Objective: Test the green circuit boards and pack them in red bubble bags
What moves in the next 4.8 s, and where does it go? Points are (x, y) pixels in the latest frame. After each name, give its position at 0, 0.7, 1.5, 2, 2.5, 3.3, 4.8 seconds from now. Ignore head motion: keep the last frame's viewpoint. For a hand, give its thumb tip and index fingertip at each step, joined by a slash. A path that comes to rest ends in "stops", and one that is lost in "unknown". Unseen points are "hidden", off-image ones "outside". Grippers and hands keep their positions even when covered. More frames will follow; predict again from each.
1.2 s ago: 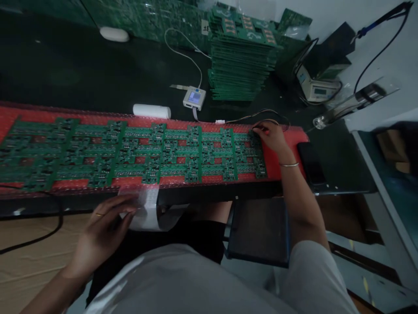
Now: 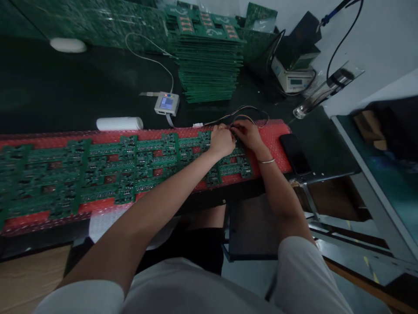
thin wire test cable with probe connector: (234, 123) (234, 122) (240, 120) (247, 123) (249, 155) (247, 156) (259, 148)
left hand: (232, 137)/(233, 140) (232, 145)/(236, 143) (233, 138)/(234, 140) (235, 150)/(235, 146) (204, 166)/(210, 149) (123, 239)/(125, 233) (243, 170)/(244, 169)
right hand: (230, 128)/(230, 127) (229, 128)/(230, 127) (237, 121)/(237, 122) (244, 127)/(244, 130) (243, 160)/(244, 160) (242, 164)/(246, 160) (255, 152)/(256, 153)

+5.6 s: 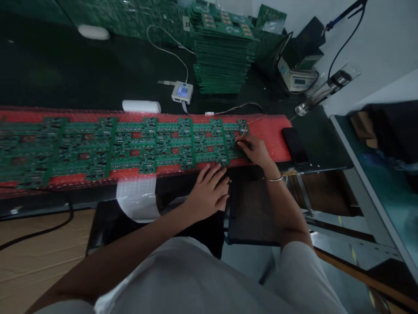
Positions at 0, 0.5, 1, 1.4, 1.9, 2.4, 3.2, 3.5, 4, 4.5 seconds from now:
left hand: (227, 193)/(230, 179) (147, 191)/(153, 184) (146, 197)/(149, 194) (146, 197)/(149, 196) (145, 197)/(148, 197) (157, 181)/(160, 182) (229, 132)/(231, 135) (230, 131)/(233, 134) (228, 133)/(229, 136) (228, 132)/(229, 136)

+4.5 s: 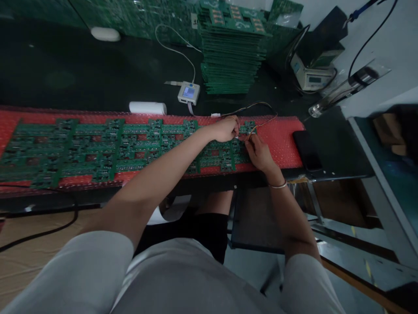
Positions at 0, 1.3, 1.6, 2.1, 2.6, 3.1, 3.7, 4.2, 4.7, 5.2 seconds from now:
thin wire test cable with probe connector: (250, 135) (248, 135) (250, 134) (225, 115) (223, 115) (222, 115) (223, 115) (222, 114) (222, 116) (229, 146)
left hand: (234, 135)/(235, 138) (234, 132)/(236, 135) (233, 126)/(235, 129) (206, 128)/(209, 130) (204, 134)/(207, 137) (205, 134)/(207, 137) (217, 133)/(220, 136) (218, 130)/(220, 132) (218, 142)/(220, 139) (199, 150)/(208, 134)
right hand: (246, 141)/(241, 141) (243, 143)/(238, 140) (248, 138)/(244, 139) (219, 117)/(223, 122) (216, 117)/(220, 122) (215, 117)/(219, 121) (218, 117)/(220, 122) (220, 118)/(220, 122) (218, 118)/(221, 121) (221, 152)/(224, 154)

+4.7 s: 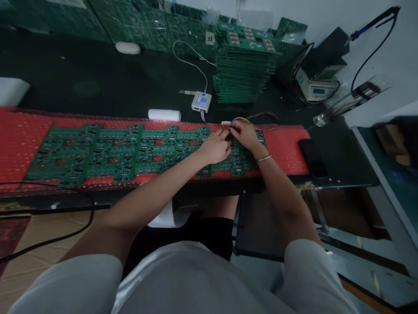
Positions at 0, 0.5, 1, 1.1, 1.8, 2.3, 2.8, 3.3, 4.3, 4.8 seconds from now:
thin wire test cable with probe connector: (233, 123) (240, 152) (242, 153) (242, 153) (243, 153) (240, 152) (238, 153) (237, 151) (239, 148) (226, 147)
left hand: (229, 147)/(230, 145) (214, 155)/(221, 140) (166, 217)/(168, 196) (167, 218)/(170, 197) (140, 206)/(144, 203) (132, 208)/(136, 208) (197, 185)/(201, 187) (231, 168)/(234, 170) (237, 183)/(234, 171) (171, 194)/(176, 184)
right hand: (229, 125)/(231, 128) (233, 157)/(235, 159) (236, 157)/(239, 159) (236, 157)/(239, 159) (237, 158)/(239, 159) (235, 156)/(238, 159) (231, 157)/(234, 159) (231, 156)/(232, 158) (232, 153)/(231, 153) (222, 155)/(218, 155)

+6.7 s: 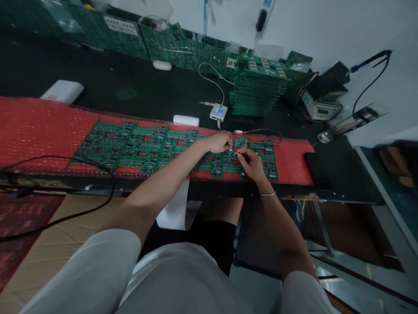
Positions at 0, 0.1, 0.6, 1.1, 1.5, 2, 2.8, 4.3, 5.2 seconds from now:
thin wire test cable with probe connector: (242, 149) (242, 149) (244, 150) (229, 129) (219, 127) (220, 130) (219, 130) (219, 153) (217, 155)
left hand: (229, 147)/(231, 151) (228, 148)/(230, 151) (230, 154)/(232, 152) (229, 168)/(231, 153) (180, 183)/(186, 172) (165, 201)/(167, 196) (162, 197)/(166, 198) (206, 150)/(217, 144) (167, 196)/(170, 195)
right hand: (238, 154)/(237, 154) (238, 154)/(237, 154) (239, 154)/(239, 152) (223, 128)/(228, 134) (214, 129)/(218, 135) (217, 132)/(219, 136) (215, 132)/(219, 137) (212, 157)/(216, 159) (212, 159)/(217, 163)

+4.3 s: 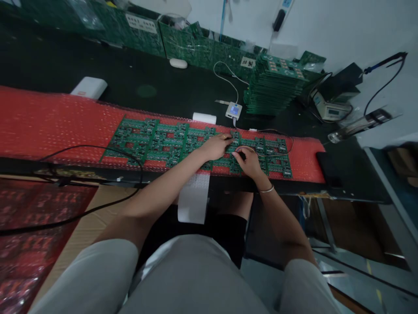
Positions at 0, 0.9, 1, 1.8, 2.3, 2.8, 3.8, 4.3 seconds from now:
thin wire test cable with probe connector: (238, 149) (236, 151) (236, 151) (235, 151) (242, 148) (242, 148) (229, 144) (227, 145)
left hand: (224, 146)/(234, 141) (191, 187)/(193, 187) (191, 187)/(193, 187) (192, 187)/(194, 189) (230, 166)/(231, 168) (231, 165)/(232, 167) (206, 188)/(211, 177) (194, 190)/(195, 186)
right hand: (233, 153)/(234, 155) (231, 154)/(235, 158) (231, 154)/(235, 158) (231, 154)/(235, 158) (238, 149)/(239, 154) (238, 149)/(239, 154) (224, 150)/(221, 152) (223, 151)/(222, 150)

